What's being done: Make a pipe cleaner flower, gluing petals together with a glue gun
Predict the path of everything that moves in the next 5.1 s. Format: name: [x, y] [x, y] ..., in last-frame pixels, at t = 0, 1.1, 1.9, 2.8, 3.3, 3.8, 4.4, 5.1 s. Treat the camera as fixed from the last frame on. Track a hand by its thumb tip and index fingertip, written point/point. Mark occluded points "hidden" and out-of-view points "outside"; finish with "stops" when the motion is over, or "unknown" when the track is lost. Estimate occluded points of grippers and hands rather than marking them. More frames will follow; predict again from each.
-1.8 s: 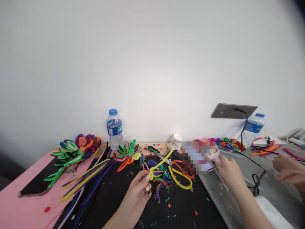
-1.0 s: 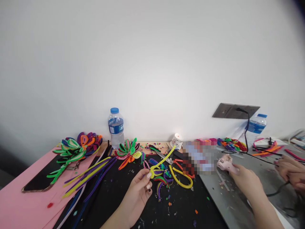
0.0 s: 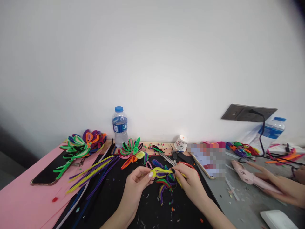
coiled yellow pipe cleaner: [155, 172] [152, 171] [152, 173] [157, 180] [159, 182] [160, 184] stops
left hand: [150, 171]/[149, 171] [147, 170]/[144, 168] [148, 171]/[146, 170] [152, 177]/[152, 178] [156, 179]/[154, 180] [156, 181]/[156, 183] stops
right hand: [173, 168]/[168, 172] [160, 183]/[156, 188] [158, 191]/[152, 193] [157, 197]/[155, 203] [157, 197]/[155, 203] [157, 196]/[154, 201] stops

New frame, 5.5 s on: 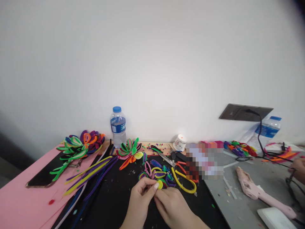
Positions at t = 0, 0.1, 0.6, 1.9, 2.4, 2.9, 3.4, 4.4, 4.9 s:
left hand: [156, 183]/[155, 185] [156, 183]/[155, 185] [155, 182]/[154, 184] [156, 182]/[154, 184] [155, 182]/[154, 184] [154, 180]/[153, 182] [153, 178]/[152, 180] [155, 179]/[153, 181] [156, 180]/[154, 181]
right hand: [155, 196]/[151, 198] [155, 195]/[151, 198] [155, 195]/[153, 200] [155, 196]/[153, 200] [155, 197]/[151, 200] [155, 198]/[150, 200] [155, 198]/[153, 204] [160, 186]/[157, 180] [160, 186]/[157, 181]

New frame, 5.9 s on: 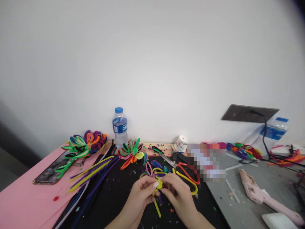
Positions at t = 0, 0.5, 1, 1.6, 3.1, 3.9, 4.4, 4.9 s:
coiled yellow pipe cleaner: [159, 184] [159, 185] [160, 185] [159, 185] [156, 180] [154, 174] [160, 185] [160, 183]
left hand: [156, 181]/[155, 182] [156, 181]/[155, 182] [156, 181]/[156, 182] [156, 180]/[156, 182] [152, 175]/[150, 172] [152, 173]/[149, 169] [160, 183]/[157, 180] [158, 183]/[157, 179]
right hand: [159, 186]/[156, 181] [160, 186]/[156, 180] [160, 186]/[156, 180] [161, 185]/[156, 180] [159, 189]/[156, 174] [170, 169]/[169, 170] [172, 167]/[170, 170] [167, 172]/[166, 176]

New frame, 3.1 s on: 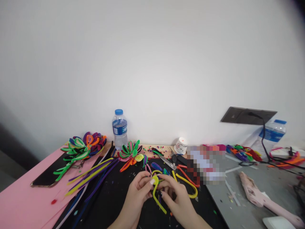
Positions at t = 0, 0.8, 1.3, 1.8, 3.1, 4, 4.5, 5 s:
coiled yellow pipe cleaner: [155, 182] [154, 177] [160, 187] [159, 186] [163, 196] [156, 182] [158, 185] [158, 185]
left hand: [152, 178]/[149, 174] [151, 175]/[149, 171] [159, 186]/[156, 182] [158, 186]/[156, 182] [162, 194]/[160, 192] [155, 180]/[153, 178] [157, 182]/[155, 180] [157, 182]/[155, 181]
right hand: [159, 192]/[155, 177] [170, 171]/[168, 172] [172, 169]/[170, 172] [166, 174]/[166, 178] [165, 174]/[167, 180] [159, 187]/[160, 181] [160, 189]/[159, 189] [160, 188]/[159, 190]

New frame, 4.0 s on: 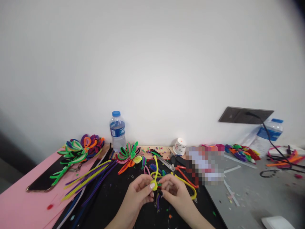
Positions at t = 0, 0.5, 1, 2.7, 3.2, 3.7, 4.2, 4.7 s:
coiled yellow pipe cleaner: [154, 184] [157, 187] [156, 187] [154, 183] [154, 183] [154, 184] [159, 191] [160, 192]
left hand: [153, 182]/[151, 180] [155, 185]/[153, 182] [155, 184]/[153, 183] [152, 180]/[149, 180] [152, 180]/[149, 180] [152, 181]/[149, 181] [157, 189]/[154, 189] [157, 190]/[154, 190]
right hand: [157, 190]/[158, 183] [158, 191]/[157, 192] [158, 190]/[158, 192] unknown

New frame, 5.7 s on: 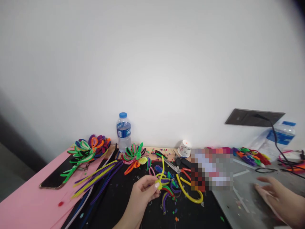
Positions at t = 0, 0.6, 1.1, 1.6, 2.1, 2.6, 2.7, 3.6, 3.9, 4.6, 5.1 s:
pink hot glue gun: hidden hidden [228, 177] [186, 181] [186, 181] [185, 181] [185, 181] [188, 178] [189, 177] [189, 176] [188, 179]

